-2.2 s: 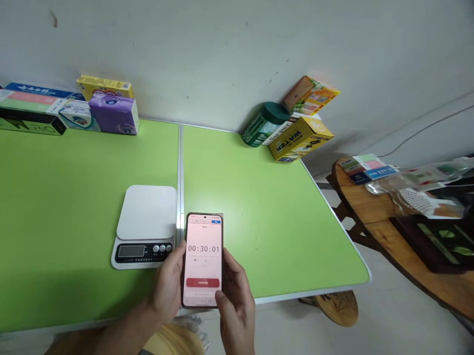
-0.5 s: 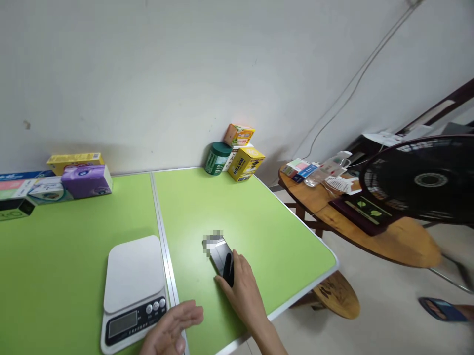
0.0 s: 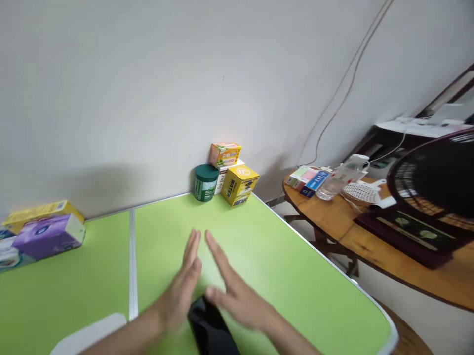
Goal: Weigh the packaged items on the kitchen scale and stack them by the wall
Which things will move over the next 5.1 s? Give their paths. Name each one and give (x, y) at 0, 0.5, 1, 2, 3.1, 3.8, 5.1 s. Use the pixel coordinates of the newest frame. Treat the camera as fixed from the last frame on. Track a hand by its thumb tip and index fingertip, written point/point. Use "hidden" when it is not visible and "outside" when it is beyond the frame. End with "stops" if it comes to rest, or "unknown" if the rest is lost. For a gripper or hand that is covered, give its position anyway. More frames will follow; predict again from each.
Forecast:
green round tub: (205, 182) (205, 181) (180, 215) outside outside outside outside
right hand: (201, 286)/(206, 234) (205, 191)/(215, 178) (177, 230)/(185, 203) outside/(107, 315) outside outside (248, 202)/(246, 188)

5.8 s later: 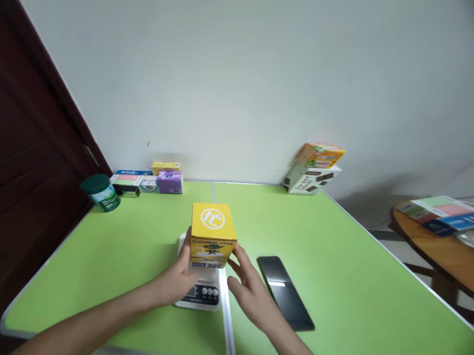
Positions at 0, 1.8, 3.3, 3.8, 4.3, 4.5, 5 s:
yellow WATER box: (213, 235) (121, 155) hidden hidden (118, 165) stops
small orange box: (321, 156) (321, 156) (321, 156) (323, 153) (298, 172) (266, 202) (206, 249)
left hand: (199, 278)/(194, 230) (108, 147)/(113, 148) (230, 229)/(243, 219) (337, 167)/(312, 149) (289, 194)/(284, 167) (251, 223)/(252, 191) (177, 289)/(180, 248)
right hand: (230, 279)/(229, 235) (121, 164)/(134, 143) (242, 229)/(233, 222) (338, 154)/(344, 147) (322, 182)/(325, 161) (285, 224)/(292, 198) (217, 275)/(221, 249)

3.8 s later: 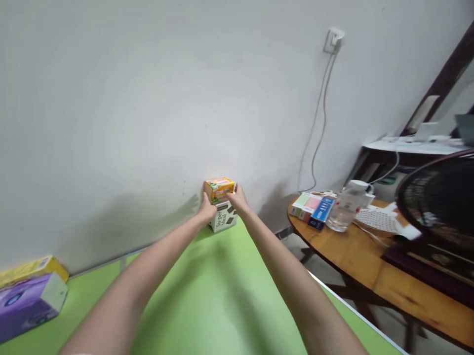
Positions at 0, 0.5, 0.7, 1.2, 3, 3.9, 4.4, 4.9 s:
small orange box: (220, 189) (201, 221) (162, 292) outside outside outside stops
left hand: (226, 208)/(207, 190) (186, 268)/(180, 225) outside/(132, 292) unknown
right hand: (224, 193)/(227, 185) (212, 238)/(208, 210) outside/(182, 285) outside unknown

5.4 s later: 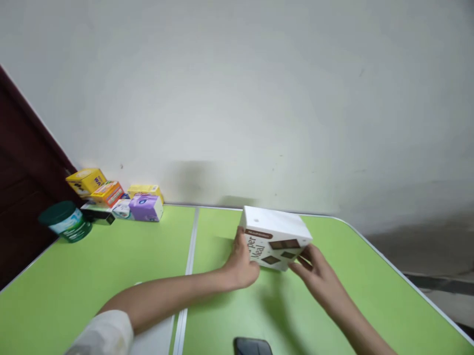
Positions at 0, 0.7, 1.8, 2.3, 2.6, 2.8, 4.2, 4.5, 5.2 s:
white Super Meal box: (273, 239) (143, 309) (156, 303) (165, 307) (155, 307) (142, 279) (161, 203) stops
right hand: (288, 255)/(291, 238) outside/(157, 325) (140, 352)/(155, 301) (160, 340)/(176, 305) unknown

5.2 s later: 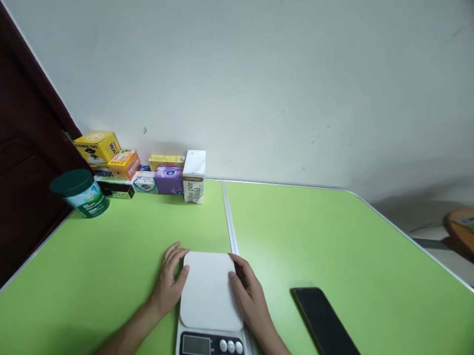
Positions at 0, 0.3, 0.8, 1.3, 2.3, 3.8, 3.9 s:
white kitchen scale: (212, 304) (211, 302) (207, 298) (203, 304) (195, 302) (190, 287) (190, 287)
right hand: (233, 272)/(230, 257) (231, 272)/(230, 257) (229, 271)/(230, 258) (224, 275)/(227, 259) (224, 273)/(225, 256) (181, 188)/(205, 183) (180, 189)/(205, 184)

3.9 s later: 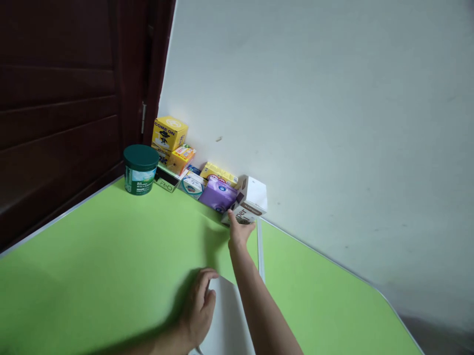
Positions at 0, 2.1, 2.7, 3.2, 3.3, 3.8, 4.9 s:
white Super Meal box: (248, 200) (322, 310) (399, 282) (390, 265) (397, 269) (375, 270) (375, 270)
purple tissue pack: (219, 194) (219, 194) (219, 194) (219, 194) (219, 194) (219, 194) (232, 211)
left hand: (210, 291)/(219, 275) (337, 340)/(314, 287) (384, 295)/(381, 270) (365, 275)/(367, 260) (359, 275)/(365, 265) (303, 332)/(335, 330) (220, 221)/(222, 196)
right hand: (232, 207)/(252, 211) outside/(382, 335) (408, 306)/(418, 303) (382, 282)/(399, 284) (386, 288)/(403, 291) outside/(320, 325) (243, 227)/(241, 212)

